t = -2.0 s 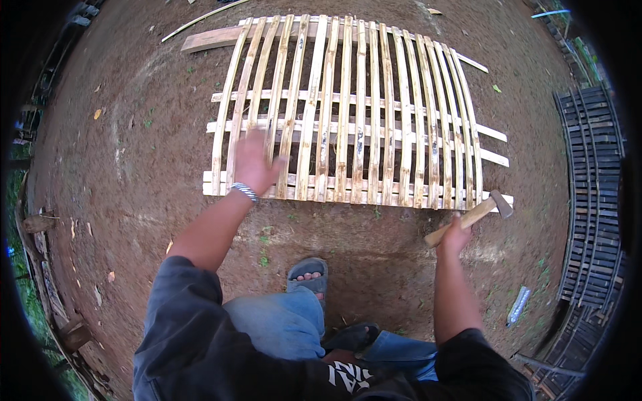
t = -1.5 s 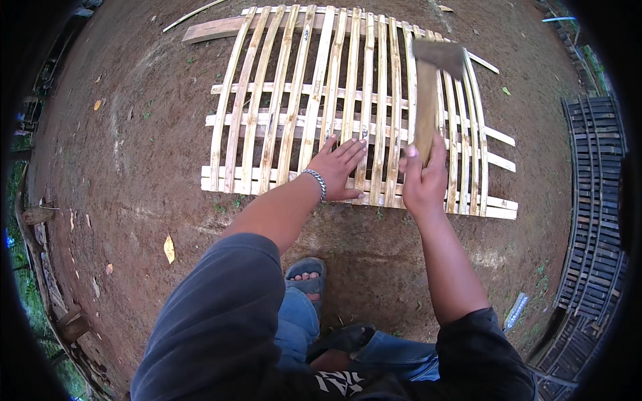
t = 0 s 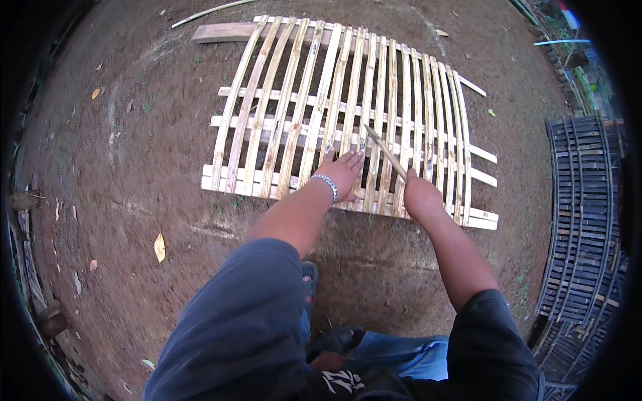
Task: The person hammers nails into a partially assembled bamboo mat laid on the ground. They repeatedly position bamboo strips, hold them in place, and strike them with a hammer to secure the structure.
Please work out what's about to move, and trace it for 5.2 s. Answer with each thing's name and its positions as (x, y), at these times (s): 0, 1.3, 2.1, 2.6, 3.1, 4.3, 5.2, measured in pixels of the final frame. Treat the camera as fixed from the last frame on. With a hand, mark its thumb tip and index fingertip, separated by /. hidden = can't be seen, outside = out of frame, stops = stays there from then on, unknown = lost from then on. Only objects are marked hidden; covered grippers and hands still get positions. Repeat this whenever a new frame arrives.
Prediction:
wooden-handled hatchet hammer: (386, 151) (373, 145) (369, 149) (374, 142) (370, 139) (344, 127) (354, 105)
right hand: (408, 185)/(411, 177) (387, 180)/(394, 170) (390, 175)/(394, 160) (389, 180)/(396, 167) (381, 178)/(391, 163) (374, 167)/(377, 156) (348, 152)/(357, 137)

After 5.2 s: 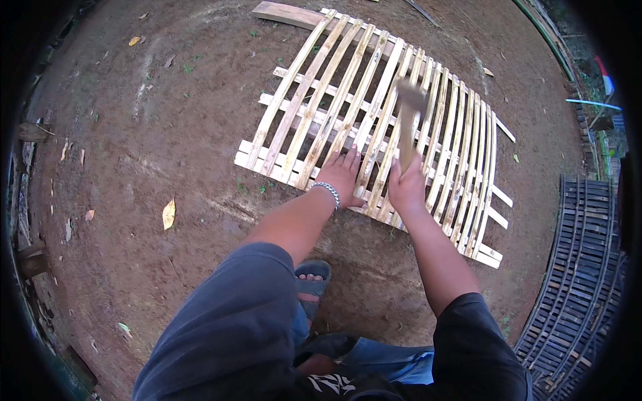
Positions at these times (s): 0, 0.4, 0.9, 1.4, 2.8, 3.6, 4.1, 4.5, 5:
wooden-handled hatchet hammer: (407, 122) (399, 121) (371, 124) (390, 139) (406, 187) (428, 233) (411, 219) (384, 147) (395, 129)
left hand: (364, 205)/(354, 154) (362, 207)/(355, 156) (365, 205)/(359, 155) (366, 202)/(360, 152) (361, 202)/(354, 155) (267, 119)/(252, 126) (273, 132)/(264, 136) (330, 176)/(335, 143) (334, 181)/(344, 151)
right hand: (392, 165)/(403, 153) (394, 165)/(402, 156) (394, 162)/(396, 149) (417, 173)/(418, 162) (398, 221)/(407, 212) (401, 260)/(407, 258) (384, 248)/(391, 248) (382, 191)/(392, 180) (375, 162)/(387, 158)

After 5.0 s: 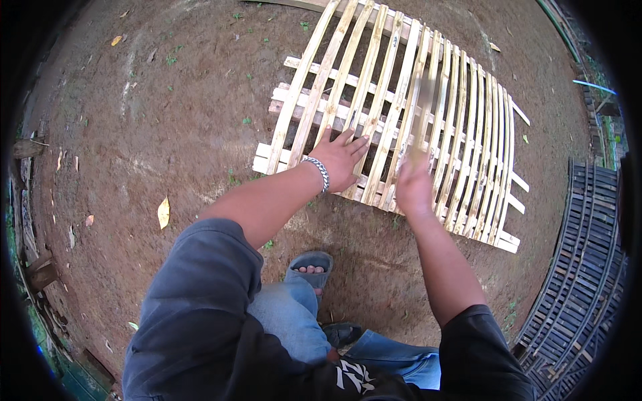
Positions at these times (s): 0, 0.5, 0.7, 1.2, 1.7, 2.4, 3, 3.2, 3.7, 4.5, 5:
wooden-handled hatchet hammer: (421, 122) (389, 138) (386, 113) (370, 110) (381, 120) (375, 94) (352, 112) (346, 83) (329, 93) (333, 99) (307, 74)
right hand: (401, 158)/(412, 152) (394, 180)/(404, 169) (396, 156)/(407, 146) (387, 154)/(396, 146) (391, 163)/(399, 156) (369, 139)/(379, 131) (370, 152)/(377, 142) (359, 127)/(370, 114) (353, 133)/(361, 122) (377, 127)/(377, 120) (357, 104)/(352, 91)

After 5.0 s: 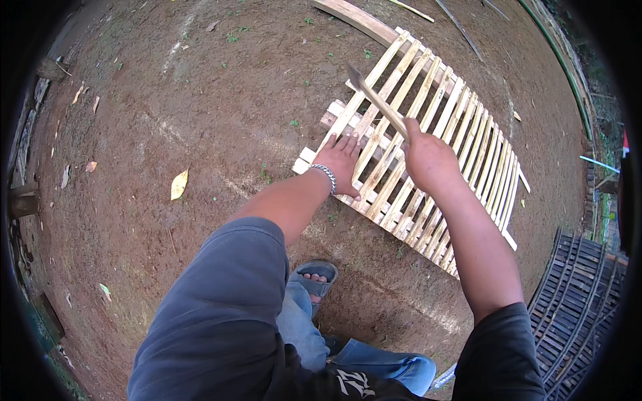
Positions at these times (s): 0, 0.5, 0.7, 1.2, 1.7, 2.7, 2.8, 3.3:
wooden-handled hatchet hammer: (379, 103) (396, 91) (392, 140) (390, 126) (410, 95) (378, 120) (386, 87) (373, 137)
right hand: (413, 144)/(411, 131) (403, 151)/(407, 141) (420, 170)/(419, 157) (411, 173)/(416, 158) (392, 144)/(405, 133) (398, 156)/(402, 146) (389, 145)/(395, 135) (392, 168)/(395, 157)

